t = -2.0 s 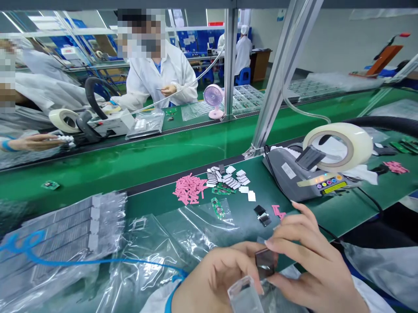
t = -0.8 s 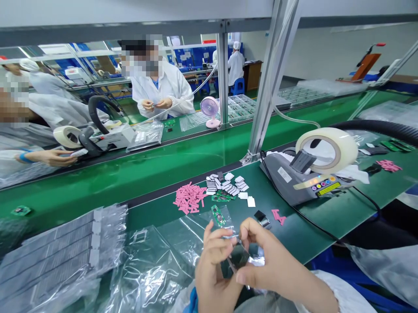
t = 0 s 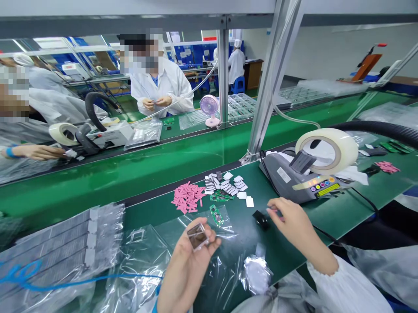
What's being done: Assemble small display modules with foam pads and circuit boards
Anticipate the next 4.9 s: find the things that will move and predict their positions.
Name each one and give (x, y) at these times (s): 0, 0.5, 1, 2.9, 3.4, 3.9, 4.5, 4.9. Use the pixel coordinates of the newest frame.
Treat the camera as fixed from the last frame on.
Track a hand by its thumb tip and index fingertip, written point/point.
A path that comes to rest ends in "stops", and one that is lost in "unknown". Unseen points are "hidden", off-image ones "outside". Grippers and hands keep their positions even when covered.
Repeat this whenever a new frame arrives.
dark LCD glass panel: (197, 235) (206, 237) (217, 245) (178, 242) (182, 241) (187, 238) (225, 254) (232, 278)
clear plastic display frame: (198, 237) (207, 239) (218, 245) (179, 244) (183, 242) (188, 240) (226, 256) (233, 281)
pink foam strip: hidden (280, 222) (277, 217) (187, 249) (190, 247) (194, 246) (233, 263) (239, 295)
white backlight pad: (250, 202) (250, 202) (250, 202) (250, 202) (250, 202) (250, 202) (250, 208) (250, 254)
left hand: (183, 237)/(203, 222) (195, 233)/(212, 222) (205, 238)/(224, 228) (163, 252)/(179, 225) (165, 250)/(182, 224) (173, 243)/(191, 216) (219, 262)/(231, 242) (218, 279)/(243, 260)
right hand: (271, 210)/(270, 212) (279, 221)/(281, 225) (279, 216)/(280, 222) unknown

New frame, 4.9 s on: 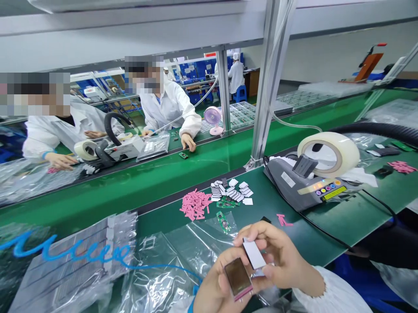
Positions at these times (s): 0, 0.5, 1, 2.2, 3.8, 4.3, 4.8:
dark LCD glass panel: (237, 276) (242, 278) (242, 276) (245, 285) hidden hidden (275, 256)
clear plastic display frame: (238, 279) (243, 281) (243, 278) (247, 289) (241, 264) (277, 270) (275, 256)
pink foam strip: (244, 292) (248, 293) (249, 287) (252, 302) hidden hidden (274, 245)
white backlight pad: (254, 255) (253, 257) (248, 251) (259, 258) (242, 260) (283, 268) hidden
left hand: (224, 276)/(247, 260) (235, 285)/(250, 264) (239, 286)/(248, 263) (239, 303)/(259, 280) (240, 278)/(245, 255) unknown
right hand: (261, 275)/(249, 243) (252, 250)/(241, 241) (251, 244)/(246, 250) (269, 254)/(255, 256) (252, 286)/(240, 278) (280, 289)/(271, 278) (337, 190)/(331, 191)

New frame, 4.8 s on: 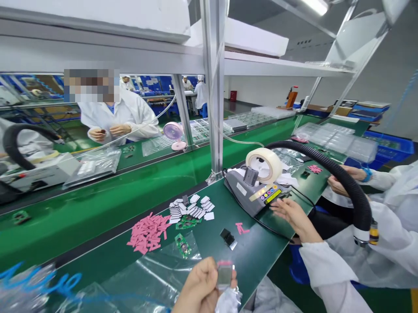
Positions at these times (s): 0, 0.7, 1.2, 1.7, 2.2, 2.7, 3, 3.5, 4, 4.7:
dark LCD glass panel: (225, 275) (201, 270) (198, 268) (197, 267) hidden hidden hidden hidden hidden hidden
clear plastic display frame: (225, 275) (201, 271) (198, 268) (197, 266) (175, 292) (117, 284) (131, 284) (157, 289) hidden hidden
pink foam strip: (224, 263) hidden hidden hidden (178, 287) (126, 275) (142, 275) (170, 281) hidden hidden
white backlight pad: hidden hidden hidden hidden hidden (116, 283) (130, 283) (156, 288) hidden hidden
green circuit board: (183, 246) (183, 246) (183, 246) (183, 246) (183, 246) (184, 249) (184, 245) (198, 230) (174, 291) outside
clear plastic bag: (144, 285) (144, 285) (144, 285) (144, 285) (144, 285) (144, 285) (144, 285) outside outside outside
left hand: (220, 270)/(218, 281) (194, 265)/(199, 267) (190, 264)/(193, 265) (189, 266)/(189, 275) (175, 294)/(175, 295) (126, 282)/(122, 268) (142, 281)/(137, 266) (166, 293)/(161, 275) (187, 299)/(184, 276) outside/(187, 305)
right hand: (278, 196)/(275, 197) (228, 291)/(233, 291) (202, 264)/(206, 272) (203, 258)/(205, 255) (191, 249)/(195, 256) (186, 254)/(191, 245) (185, 252)/(190, 243) (200, 237)/(203, 232) (190, 290)/(185, 274) unknown

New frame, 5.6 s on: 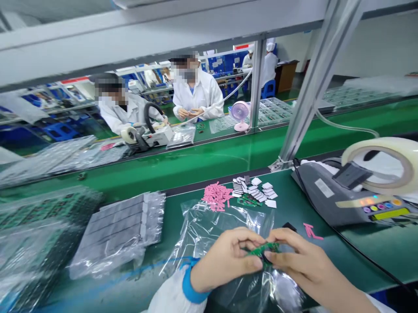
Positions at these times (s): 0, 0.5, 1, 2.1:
green circuit board: (263, 250) (218, 174) (195, 166) (181, 171)
left hand: (272, 270)/(266, 244) (222, 171)/(221, 170) (196, 156)/(193, 155) (213, 236)/(213, 222)
right hand: (275, 256)/(264, 261) (264, 241)/(259, 224) (259, 243)/(252, 236) (221, 240)/(224, 241)

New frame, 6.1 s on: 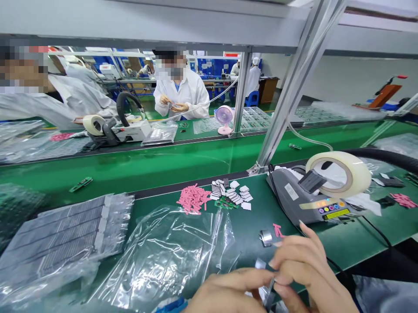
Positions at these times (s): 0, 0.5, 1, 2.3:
clear plastic display frame: hidden hidden (267, 287) (250, 295)
right hand: (274, 276)/(277, 289) (276, 278)/(279, 290) (277, 274)/(277, 287) (277, 312)/(268, 264)

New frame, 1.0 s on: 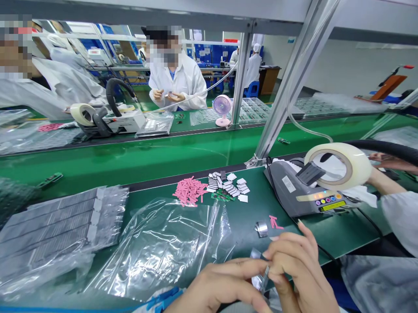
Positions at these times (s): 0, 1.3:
clear plastic display frame: (260, 282) (242, 292)
left hand: outside (232, 311)/(255, 280)
right hand: (270, 267)/(270, 280) (270, 308)/(262, 259)

